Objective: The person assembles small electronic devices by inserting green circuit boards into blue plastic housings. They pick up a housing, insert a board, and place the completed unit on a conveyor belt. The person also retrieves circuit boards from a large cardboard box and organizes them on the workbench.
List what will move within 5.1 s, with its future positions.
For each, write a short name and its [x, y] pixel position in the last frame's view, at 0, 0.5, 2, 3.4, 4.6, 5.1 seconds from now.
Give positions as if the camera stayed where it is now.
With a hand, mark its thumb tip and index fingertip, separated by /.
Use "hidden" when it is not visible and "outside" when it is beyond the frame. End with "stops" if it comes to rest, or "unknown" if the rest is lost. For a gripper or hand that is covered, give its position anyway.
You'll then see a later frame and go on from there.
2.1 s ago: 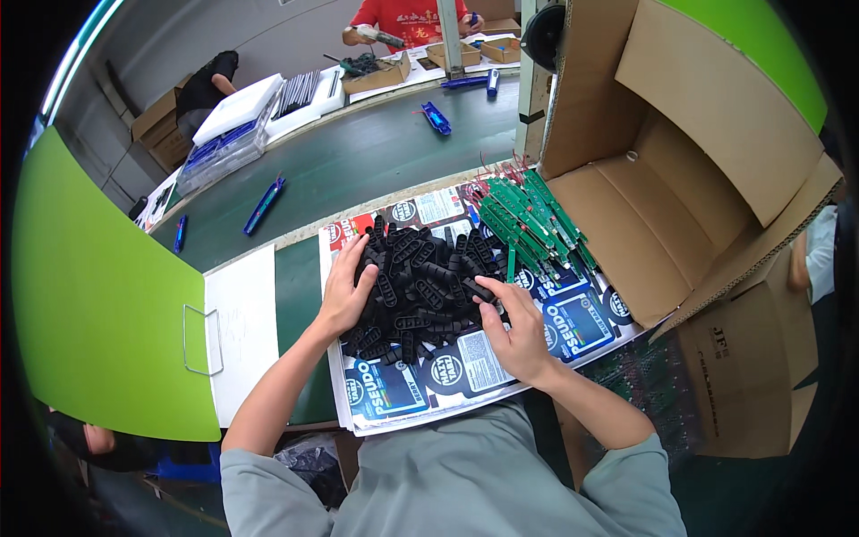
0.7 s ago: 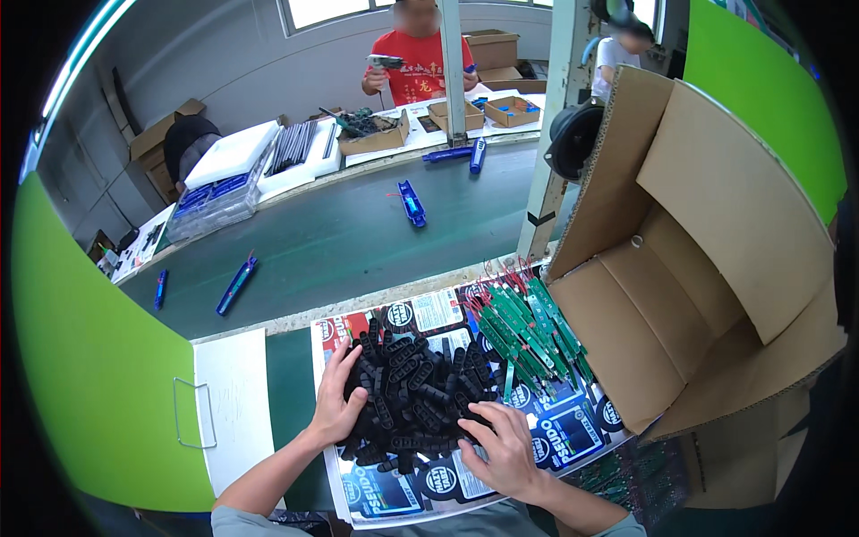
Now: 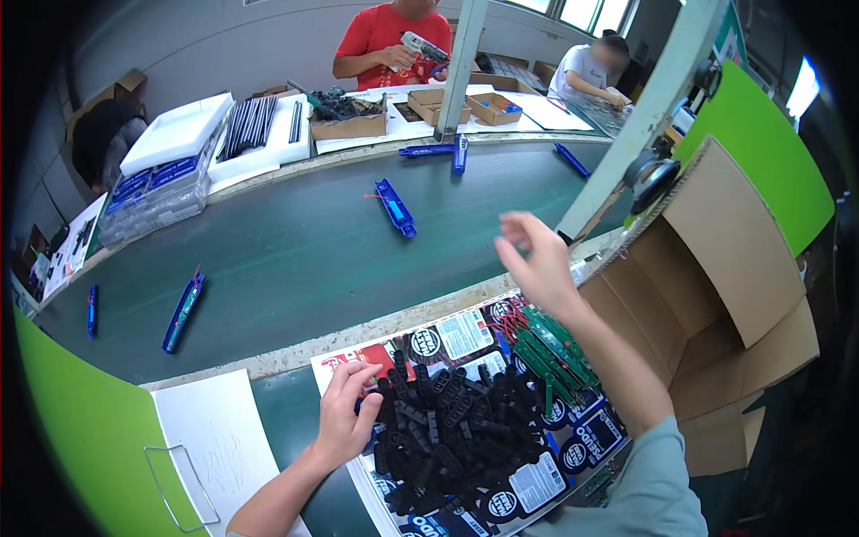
blue plastic housing: [425, 150] [425, 150] [414, 215] [285, 307] [404, 355] [425, 357]
blue plastic housing: [459, 153] [463, 153] [461, 232] [374, 427] [394, 494] [394, 494]
left hand: [380, 394]/[377, 370] [385, 399]/[382, 379] [387, 396]/[382, 371] [300, 325]/[303, 298] [423, 376]/[422, 348] [430, 379]/[432, 351]
right hand: [501, 242]/[505, 220] [446, 178]/[457, 156] [482, 247]/[480, 238] [407, 429]/[407, 418] [497, 441]/[492, 422] [520, 434]/[502, 421]

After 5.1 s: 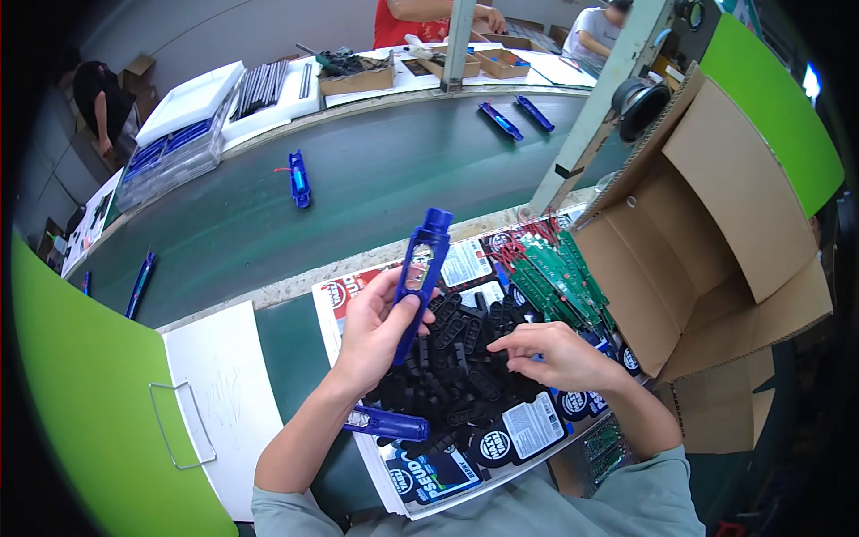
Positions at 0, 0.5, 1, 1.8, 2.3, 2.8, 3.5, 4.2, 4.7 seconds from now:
blue plastic housing: [419, 282] [436, 287] [446, 286] [450, 283] [448, 292] [413, 294] [409, 287] [414, 294] [434, 292]
black oval button insert: hidden [458, 283] [446, 283] [421, 282] [427, 285] [422, 276] [418, 265] hidden hidden
green circuit board with red wires: hidden hidden hidden [557, 267] [572, 268] [498, 303] [408, 305] [406, 311] [429, 288]
left hand: [417, 296]/[422, 270] [426, 305]/[427, 283] [417, 304]/[418, 289] [414, 300]/[415, 278] [422, 305]/[423, 282] [414, 289]/[427, 280] [395, 280]/[418, 262] [400, 286]/[422, 263] [420, 302]/[424, 267]
right hand: [513, 366]/[494, 350] [475, 284]/[482, 267] [455, 278]/[481, 214] [541, 268]/[545, 260] [564, 245]/[567, 244] [519, 270]/[516, 241] [438, 270]/[443, 246] [430, 280]/[435, 255] [429, 271]/[462, 213]

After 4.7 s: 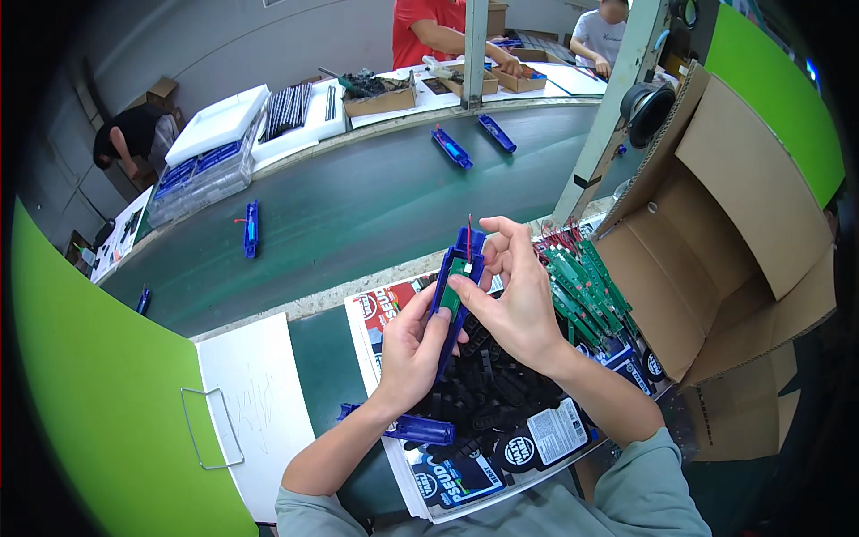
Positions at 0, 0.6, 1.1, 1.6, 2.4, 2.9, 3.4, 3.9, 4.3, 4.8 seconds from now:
blue plastic housing: [456, 295] [386, 240] [345, 214] [306, 240] stops
blue plastic housing: [405, 427] [405, 427] [405, 427] [403, 422] [465, 281] [449, 285] [451, 274] [451, 284] [456, 288] [461, 285]
black oval button insert: hidden hidden [471, 339] [498, 318] [498, 298] [499, 284] [453, 275] [451, 281] [456, 285] [461, 283]
green circuit board with red wires: [452, 293] [386, 231] [345, 211] [307, 238] stops
green circuit board with red wires: hidden hidden hidden hidden hidden hidden hidden hidden [566, 289] [580, 267]
left hand: [447, 310]/[451, 278] [372, 243]/[380, 233] [332, 224]/[323, 210] [385, 448]/[390, 407] [444, 302]/[427, 249] [450, 301]/[450, 265] [450, 297]/[454, 281] [445, 296]/[450, 273] [451, 300]/[457, 278] [456, 299]/[463, 277]
right hand: [455, 281]/[484, 225] [501, 320]/[501, 305] [484, 341]/[482, 329] [510, 318]/[503, 306] [489, 338]/[486, 321] [517, 285]/[516, 270] [473, 271]/[474, 253] [550, 240]/[553, 227] [557, 283]/[560, 267] [578, 256]/[575, 228]

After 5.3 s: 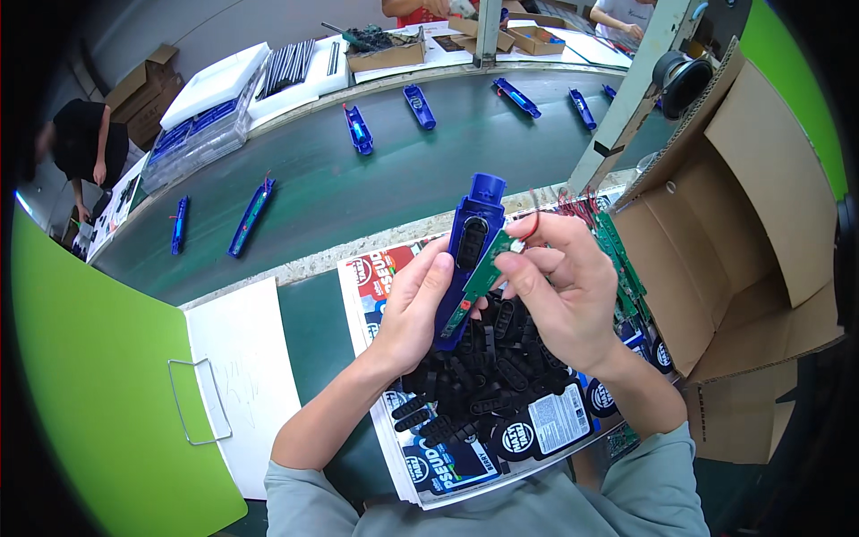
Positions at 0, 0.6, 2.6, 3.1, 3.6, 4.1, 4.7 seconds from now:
blue plastic housing: [468, 259] [470, 263] [293, 209] [270, 216] stops
blue plastic housing: [419, 106] [419, 106] [419, 106] [383, 86] [503, 169] [562, 252] [522, 233]
black oval button insert: hidden hidden [517, 297] [525, 298] [543, 265] [563, 255] [474, 234]
green circuit board with red wires: [479, 281] [467, 281] [294, 204] [271, 213] stops
left hand: [443, 250]/[473, 234] [449, 257]/[472, 232] [277, 215]/[275, 201] [351, 132]/[339, 122] [452, 215]/[462, 189] [540, 276]/[537, 259] [466, 247]/[465, 236]
right hand: [506, 262]/[510, 224] [491, 266]/[490, 235] [531, 299]/[534, 283] [533, 303]/[534, 284] [551, 268]/[558, 250] [576, 254]/[596, 233] [570, 277]/[578, 262]

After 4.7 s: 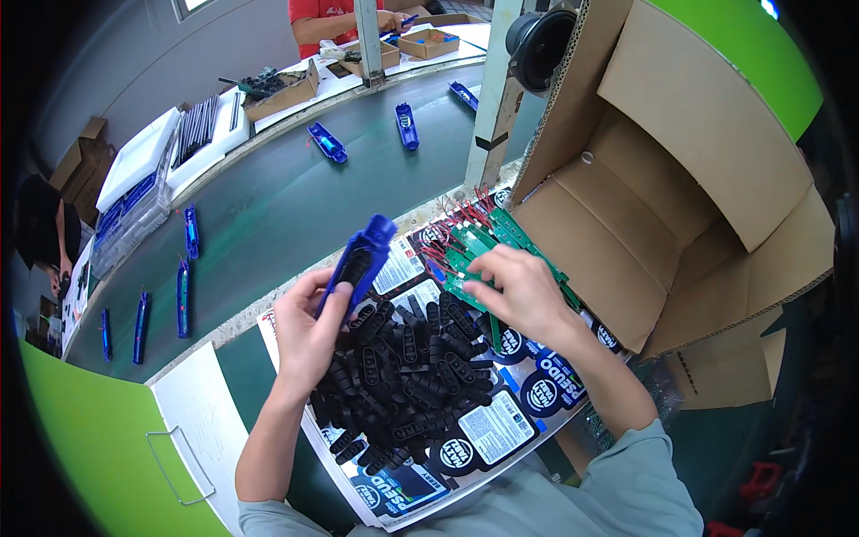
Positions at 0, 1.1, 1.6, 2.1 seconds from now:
blue plastic housing: [356, 273] [369, 283] [374, 289] [376, 289]
green circuit board with red wires: [468, 294] [359, 307] [353, 311] [366, 290]
left hand: [347, 285]/[348, 272] [333, 296]/[357, 271] [343, 300]/[364, 272] [363, 319]/[366, 282]
right hand: [471, 285]/[477, 268] [380, 290]/[381, 260] [378, 287]/[370, 257] [367, 281]/[390, 214]

